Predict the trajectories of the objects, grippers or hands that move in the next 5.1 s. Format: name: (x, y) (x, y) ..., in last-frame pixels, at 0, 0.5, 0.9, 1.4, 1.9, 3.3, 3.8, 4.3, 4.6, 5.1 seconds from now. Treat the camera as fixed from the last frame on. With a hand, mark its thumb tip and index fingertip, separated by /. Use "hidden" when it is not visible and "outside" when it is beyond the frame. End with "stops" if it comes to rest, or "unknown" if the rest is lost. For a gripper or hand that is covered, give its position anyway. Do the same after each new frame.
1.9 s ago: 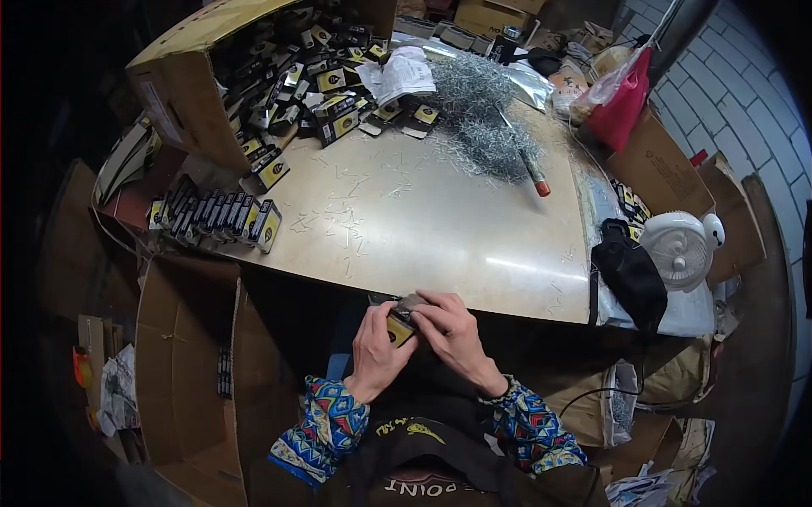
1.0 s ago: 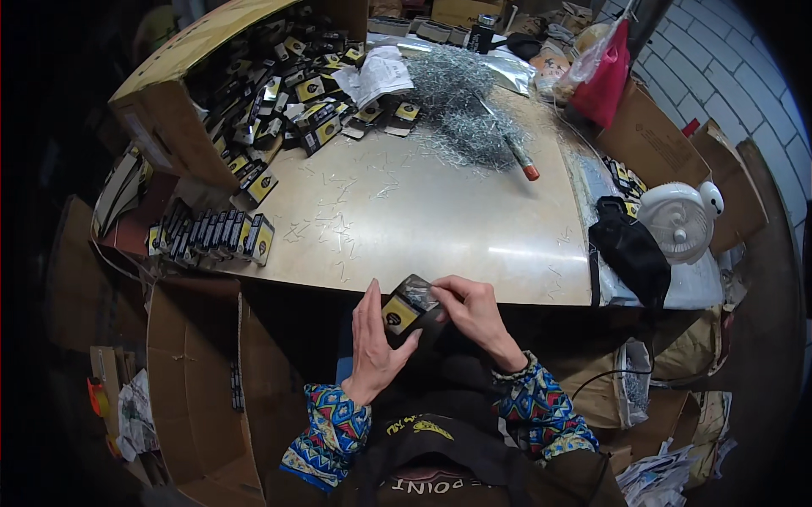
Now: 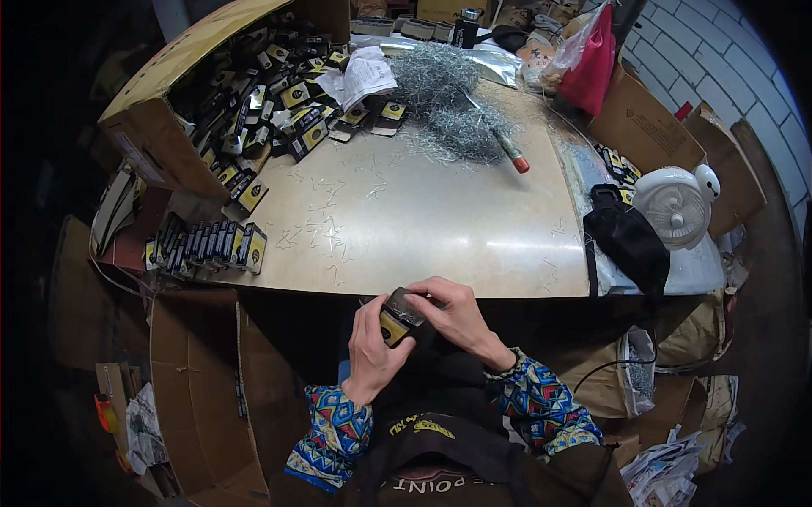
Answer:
hand rake with orange-tipped handle: (504, 143) (504, 143) (504, 143) (504, 143) (504, 143) (504, 143) (504, 143) (504, 143) (504, 143) (515, 126)
small black and yellow box: (397, 322) (389, 314) (398, 320) (392, 307) (391, 312) (264, 235) (264, 235) (264, 235) (264, 235) hidden
left hand: (406, 335)/(383, 295) (406, 325)/(374, 290) (422, 327)/(382, 286) (418, 311)/(385, 287) (408, 313)/(385, 293) (280, 305)/(266, 289) (415, 397)/(399, 378) (370, 350)/(375, 335) (391, 169)/(391, 151) (353, 159)/(348, 150)
right hand: (409, 300)/(408, 287) (417, 305)/(412, 287) (410, 325)/(406, 305) (416, 310)/(410, 297) (408, 303)/(404, 294) (504, 304)/(503, 294) (495, 328)/(496, 325) (470, 292)/(461, 286) (515, 177)/(512, 174) (521, 121)/(521, 122)

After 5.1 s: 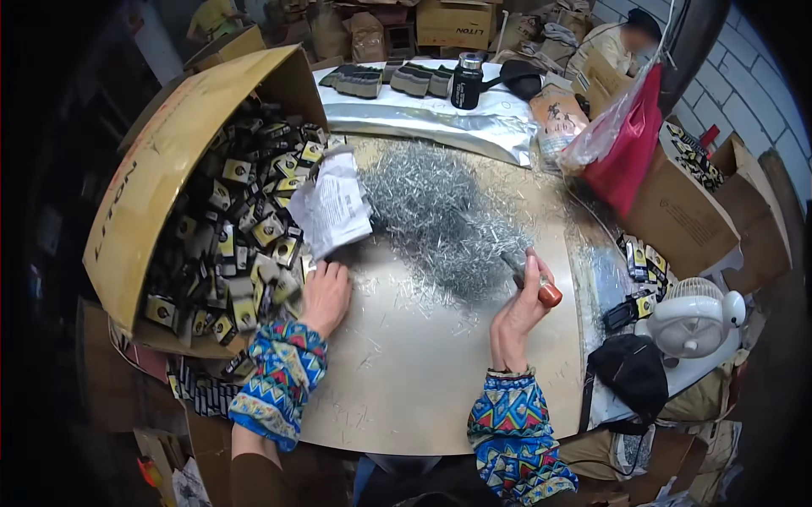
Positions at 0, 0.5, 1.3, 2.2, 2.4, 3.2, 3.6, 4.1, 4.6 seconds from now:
hand rake with orange-tipped handle: (523, 274) (514, 165) (574, 274) (567, 295) (560, 293) (631, 265) (584, 279) (599, 294) (540, 309)
crumpled white paper: (332, 205) (315, 189) (362, 293) (373, 298) (418, 291) (325, 258) (361, 283) (364, 297) (295, 201)
tangled clump of metal clips: (444, 222) (409, 184) (461, 274) (459, 274) (460, 281) (452, 239) (455, 278) (456, 275) (427, 239)
left hand: (347, 286)/(340, 275) (301, 200)/(304, 191) (388, 389)/(384, 329) (398, 357)/(404, 303) (413, 327)/(442, 289) (373, 295)/(380, 250) (384, 320)/(406, 282) (384, 323)/(398, 288) (343, 243)/(341, 185)
right hand: (532, 262)/(533, 257) (588, 142)/(563, 186) (575, 242)/(589, 271) (580, 259)/(587, 288) (562, 260)/(572, 290) (717, 276)/(703, 313) (586, 258)/(599, 284) (596, 272)/(604, 305) (533, 278)/(537, 307)

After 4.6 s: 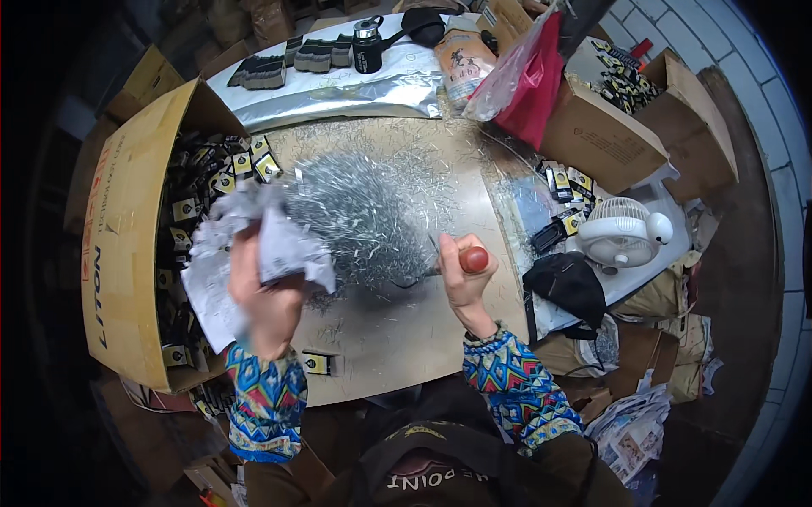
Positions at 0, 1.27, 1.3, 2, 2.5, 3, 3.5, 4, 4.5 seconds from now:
hand rake with orange-tipped handle: (454, 260) (405, 245) (405, 248) (444, 246) (509, 245) (538, 225) (533, 145) (482, 152) (462, 175)
crumpled white paper: (254, 260) (150, 284) (154, 285) (107, 266) (197, 259) (159, 215) (210, 149) (292, 174) (287, 209)
tangled clump of metal clips: (355, 222) (243, 270) (243, 264) (236, 252) (325, 255) (312, 215) (346, 136) (371, 169) (354, 181)
left hand: (293, 264)/(277, 228) (146, 269)/(133, 243) (148, 264)/(135, 238) (97, 261)/(89, 239) (200, 242)/(197, 231) (174, 190)/(174, 170) (223, 130)/(224, 106) (285, 161)/(291, 159) (293, 268)/(287, 243)
right hand: (443, 238)/(451, 259) (440, 163)/(452, 204) (425, 164)/(438, 205) (488, 184)/(482, 221) (560, 182)/(553, 223) (608, 158)/(594, 210) (580, 81)/(572, 132) (552, 130)/(542, 158) (495, 172)/(472, 176)

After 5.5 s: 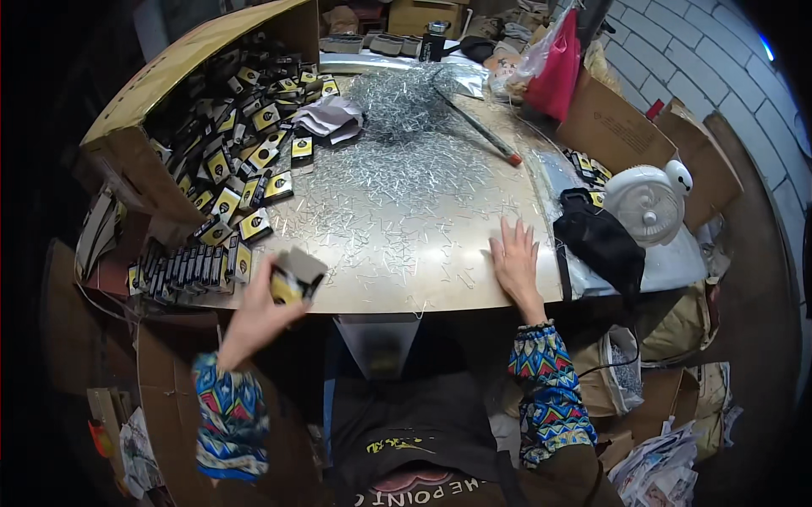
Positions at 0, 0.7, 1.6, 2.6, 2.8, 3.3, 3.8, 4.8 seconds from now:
small black and yellow box: (292, 281) (368, 398) (380, 386) (367, 361) (372, 362) (379, 349) (377, 349) (373, 354)
left hand: (304, 304)/(285, 256) (366, 383)/(365, 375) (404, 398)/(375, 376) (396, 366)/(348, 326) (394, 366)/(358, 332) (398, 366)/(349, 323) (396, 355)/(360, 322) (390, 356)/(366, 333)
right hand: (491, 241)/(506, 220) (363, 265)/(365, 236) (389, 389)/(380, 380) (388, 358)/(389, 333) (386, 363)/(383, 343) (401, 324)/(396, 314) (387, 351)/(383, 335) (385, 356)/(379, 345)

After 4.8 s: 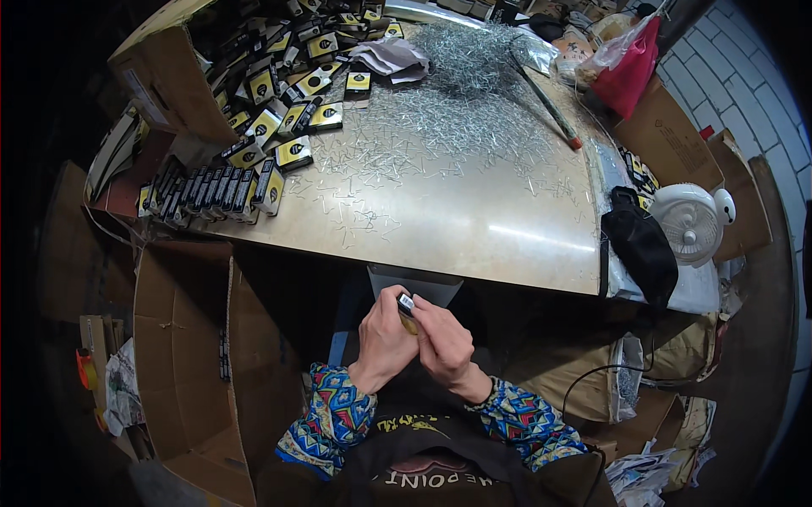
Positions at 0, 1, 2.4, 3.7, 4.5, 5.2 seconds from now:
small black and yellow box: (407, 312) (288, 180) (277, 184) stops
small black and yellow box: (293, 153) (293, 153) (359, 200) (400, 359) (385, 347) (403, 295)
left hand: (421, 317)/(401, 287) (291, 200)/(278, 175) (337, 185)/(357, 184) (417, 364)/(393, 336) (399, 359)/(373, 313) (418, 306)/(395, 266)
right hand: (419, 316)/(417, 303) (322, 180)/(309, 158) (450, 212)/(453, 190) (431, 270)/(422, 257) (410, 336)/(406, 324) (419, 295)/(418, 273)

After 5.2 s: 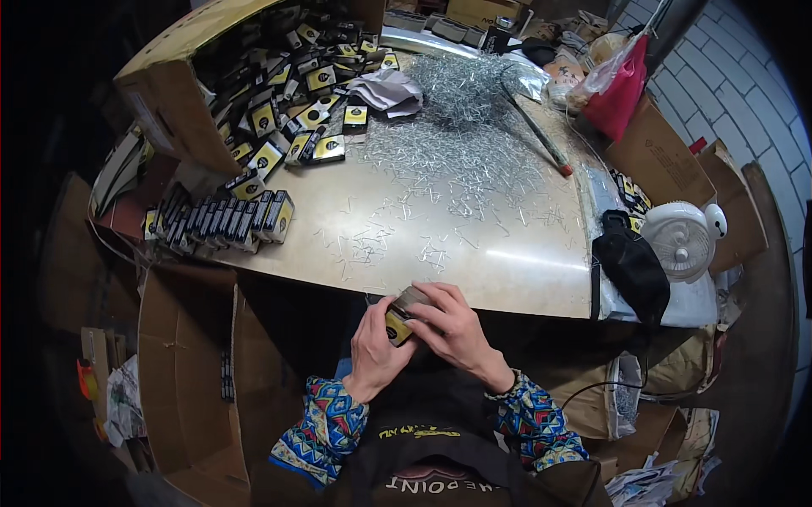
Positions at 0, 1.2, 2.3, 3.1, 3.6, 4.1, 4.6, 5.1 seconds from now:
small black and yellow box: (400, 323) (399, 319) (408, 327) (403, 326) (496, 266) (332, 211) (298, 198) (298, 198)
small black and yellow box: (299, 148) (299, 148) (299, 148) (299, 148) (299, 148) (299, 148) (314, 140) (311, 283)
left hand: (414, 333)/(392, 296) (415, 336)/(386, 288) (425, 334)/(399, 295) (413, 330)/(396, 305) (438, 318)/(426, 279) (335, 221)/(324, 197) (318, 157)/(300, 133) (321, 267)/(322, 250)
right hand: (415, 323)/(413, 302) (425, 314)/(423, 295) (415, 326)/(415, 302) (412, 325)/(412, 311) (511, 276)/(510, 261) (437, 235)/(435, 215) (433, 234)/(430, 209) (446, 233)/(448, 213)

